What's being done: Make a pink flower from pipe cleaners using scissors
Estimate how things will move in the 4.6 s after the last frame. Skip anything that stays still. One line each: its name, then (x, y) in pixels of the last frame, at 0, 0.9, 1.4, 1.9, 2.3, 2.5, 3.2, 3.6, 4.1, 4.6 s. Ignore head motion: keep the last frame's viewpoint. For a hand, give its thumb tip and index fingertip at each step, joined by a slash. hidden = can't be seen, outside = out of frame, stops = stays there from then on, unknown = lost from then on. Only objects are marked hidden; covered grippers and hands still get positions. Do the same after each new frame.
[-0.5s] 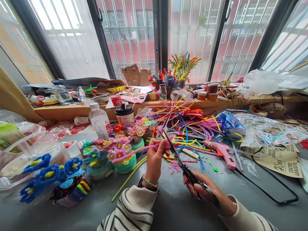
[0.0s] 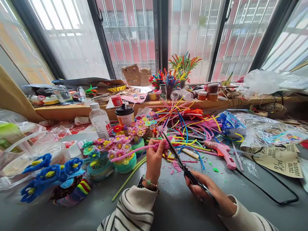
left hand: (165, 141)/(162, 145) (166, 142)/(163, 145) (168, 143)/(163, 146) (170, 144)/(166, 148) (171, 144)/(168, 149) (172, 144)/(168, 148) (166, 141)/(162, 146) (167, 142)/(162, 146) (167, 144)/(164, 147) (170, 145)/(166, 148)
right hand: (193, 187)/(189, 186) (188, 187)/(189, 188) (188, 191)/(190, 189) (188, 187)/(190, 188) (191, 187)/(189, 185) (187, 186)/(188, 186) (200, 189)/(192, 187) (198, 191)/(192, 187) (190, 191)/(190, 191) (194, 187)/(187, 188)

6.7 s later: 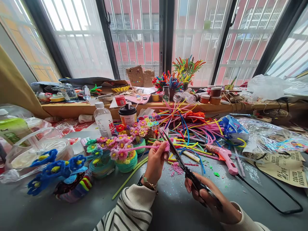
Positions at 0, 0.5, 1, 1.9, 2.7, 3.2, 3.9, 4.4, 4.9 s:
left hand: (167, 143)/(162, 147) (168, 143)/(163, 148) (169, 144)/(165, 149) (169, 144)/(166, 149) (172, 146)/(168, 151) (172, 147)/(168, 152) stops
right hand: (202, 192)/(190, 191) (197, 190)/(190, 192) (191, 192)/(190, 195) (189, 194)/(191, 195) (193, 195)/(188, 193) (193, 197)/(191, 197) (192, 193)/(188, 195) (190, 193)/(189, 194) (194, 188)/(187, 187)

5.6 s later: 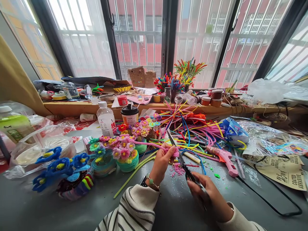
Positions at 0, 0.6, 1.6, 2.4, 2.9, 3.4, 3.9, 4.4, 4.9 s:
black scissors: (185, 168) (200, 162) (246, 186) (247, 189) stops
folded pink pipe cleaner bundle: (171, 151) (170, 150) (162, 151) (172, 159) (171, 157) (171, 156) (173, 160) (173, 160) (170, 157)
left hand: (176, 147)/(173, 152) (173, 146)/(172, 148) (167, 145)/(169, 145) (177, 160)/(178, 162) (177, 162)/(177, 164) (176, 159)/(174, 163) (180, 165)/(174, 169) (176, 164)/(174, 167) (173, 161)/(171, 165)
right hand: (188, 182)/(191, 188) (197, 176)/(200, 180) (259, 208)/(257, 206) (238, 177)/(238, 182) (186, 156)/(190, 157) (186, 155)/(187, 158) (190, 157)/(190, 159) (187, 156)/(188, 157) (181, 154)/(180, 152)

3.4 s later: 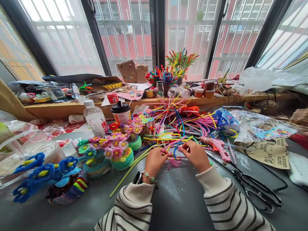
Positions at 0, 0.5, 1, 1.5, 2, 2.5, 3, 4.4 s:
left hand: (170, 153)/(169, 156) (175, 158)/(170, 162) (171, 158)/(169, 161) (168, 155)/(167, 159) (171, 161)/(168, 163) (168, 157)/(167, 160) (170, 151)/(170, 156) (177, 152)/(176, 156)
right hand: (181, 148)/(181, 150) (185, 149)/(185, 151) (181, 149)/(183, 150) (175, 147)/(175, 146) (173, 146)/(173, 146) (176, 145)/(175, 145) (176, 147)/(178, 149) (175, 153)/(173, 151)

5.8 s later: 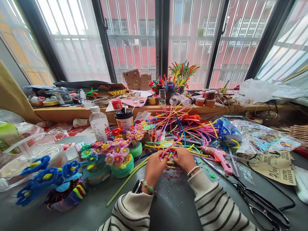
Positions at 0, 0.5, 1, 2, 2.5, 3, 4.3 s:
folded pink pipe cleaner bundle: (164, 154) (163, 154) (163, 157) (164, 159) (164, 158) (163, 153) (174, 163)
left hand: (167, 157)/(169, 157) (166, 156)/(169, 157) (174, 156)/(174, 159) (174, 163)/(173, 161) (174, 159)/(172, 158) (168, 152)/(168, 157) (181, 164)/(176, 172)
right hand: (175, 156)/(174, 157) (179, 154)/(178, 155) (175, 162)/(174, 162) (179, 165)/(180, 164) (176, 164)/(177, 163) (238, 123)/(240, 122) (179, 153)/(176, 156)

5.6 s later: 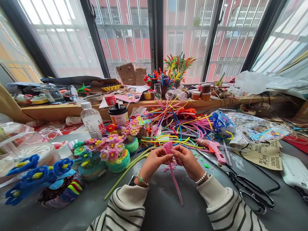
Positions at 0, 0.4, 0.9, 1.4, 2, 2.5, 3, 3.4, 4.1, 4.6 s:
folded pink pipe cleaner bundle: (168, 151) (170, 154) (163, 147) (166, 148) (171, 151) (171, 150) (175, 147) (177, 146) (172, 148) (173, 147)
short pink pipe cleaner piece: hidden hidden (172, 151) (178, 159) (179, 167) (179, 167) (171, 152) stops
left hand: (174, 156)/(173, 156) (175, 160)/(176, 158) (167, 150)/(167, 148) (170, 151)/(169, 154) (173, 152)/(173, 159) (172, 153)/(169, 149) (169, 151)/(167, 153) (169, 150)/(167, 153) (169, 148)/(167, 154) (171, 148)/(169, 152)
right hand: (172, 150)/(173, 153) (172, 152)/(175, 156) (175, 148)/(178, 152) (176, 151)/(179, 160) (171, 159)/(172, 165) (171, 157)/(169, 162) (174, 152)/(174, 158) (177, 149)/(176, 155) (170, 152)/(168, 155) (172, 152)/(168, 152)

